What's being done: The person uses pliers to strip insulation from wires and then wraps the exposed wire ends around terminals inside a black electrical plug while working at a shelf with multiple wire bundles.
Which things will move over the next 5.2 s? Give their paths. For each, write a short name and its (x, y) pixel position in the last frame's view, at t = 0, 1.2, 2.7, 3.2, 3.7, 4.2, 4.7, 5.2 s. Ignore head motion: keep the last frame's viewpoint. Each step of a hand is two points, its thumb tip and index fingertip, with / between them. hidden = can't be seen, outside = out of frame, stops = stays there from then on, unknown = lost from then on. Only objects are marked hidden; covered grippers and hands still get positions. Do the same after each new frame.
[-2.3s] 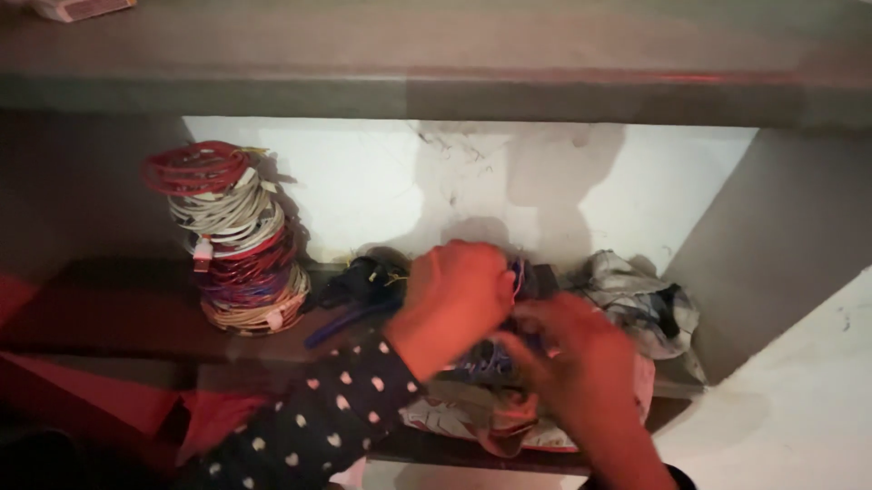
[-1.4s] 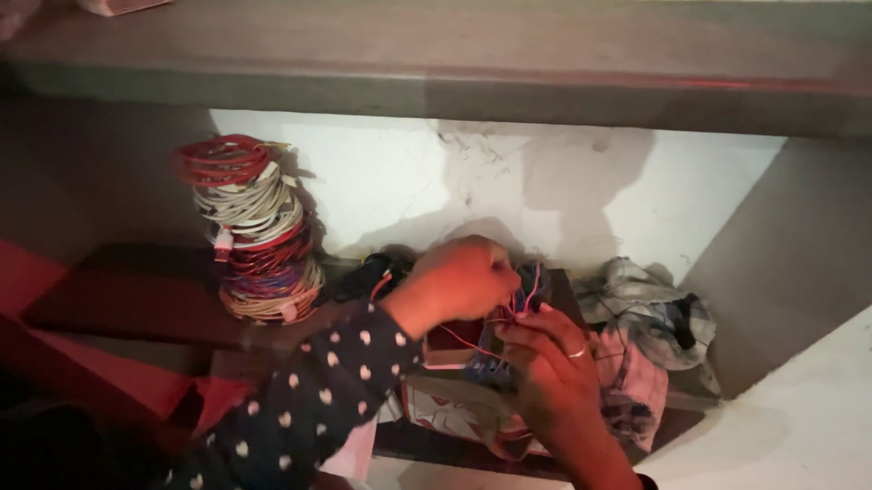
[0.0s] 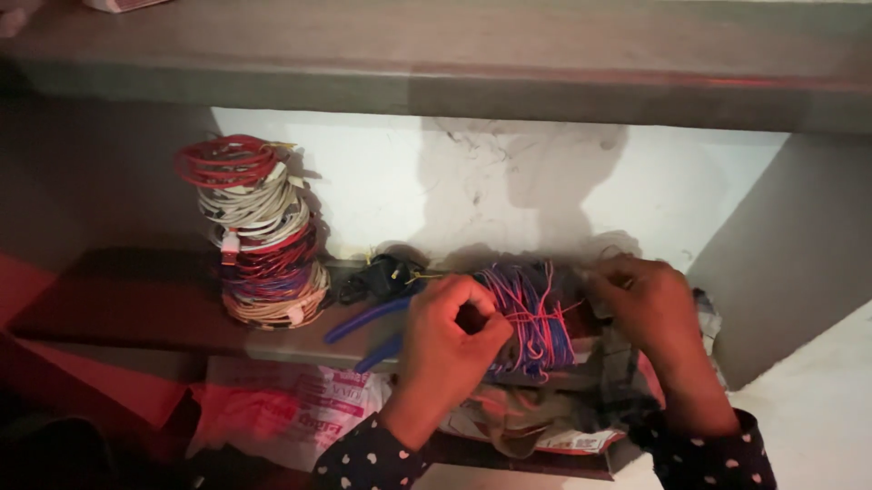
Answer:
left hand: (498, 319)/(482, 317) (484, 339)/(495, 321) (488, 326)/(490, 321) (461, 322)/(464, 277) (475, 319)/(473, 293) (474, 324)/(471, 295) stops
right hand: (593, 276)/(595, 271) (612, 306)/(603, 299) (576, 315)/(571, 304) (567, 302)/(572, 275) (565, 294)/(594, 272) (596, 317)/(605, 308) (590, 333)/(567, 301) (576, 323)/(564, 311)

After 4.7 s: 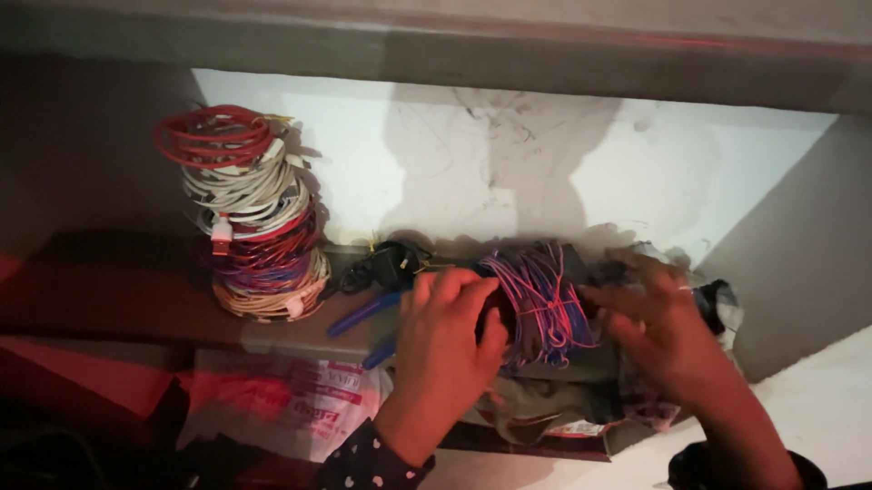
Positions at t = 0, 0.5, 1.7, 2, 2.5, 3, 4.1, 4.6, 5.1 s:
dark box wound with blue and pink wire: (533, 306) (529, 310) (552, 308) (545, 306) (534, 306) stops
left hand: (495, 317)/(491, 284) (488, 316)/(488, 284) (539, 288)/(540, 280) (533, 284)/(526, 257) (492, 283)/(475, 269) (486, 283)/(473, 273) (475, 291)/(471, 282) stops
right hand: (611, 321)/(587, 287) (596, 311)/(583, 298) (625, 310)/(624, 294) (589, 282)/(594, 274) (616, 302)/(614, 293) (588, 306)/(604, 310) (609, 307)/(621, 311) (596, 317)/(604, 306) (589, 312)/(591, 299)

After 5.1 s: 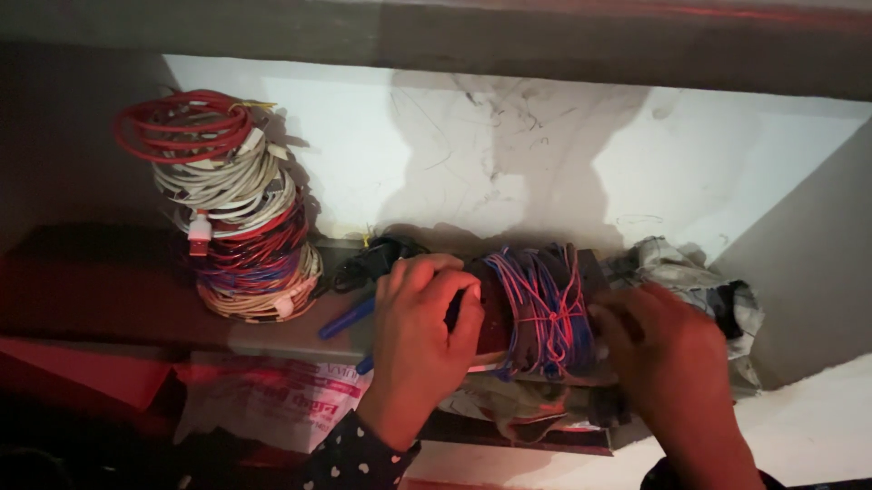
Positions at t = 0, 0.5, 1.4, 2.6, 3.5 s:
dark box wound with blue and pink wire: (535, 310) (536, 311) (531, 303) (531, 305) (553, 304)
right hand: (600, 317)/(603, 304) (602, 315)/(604, 301) (592, 288)/(623, 290) (611, 292)/(607, 274) (673, 338)/(691, 250)

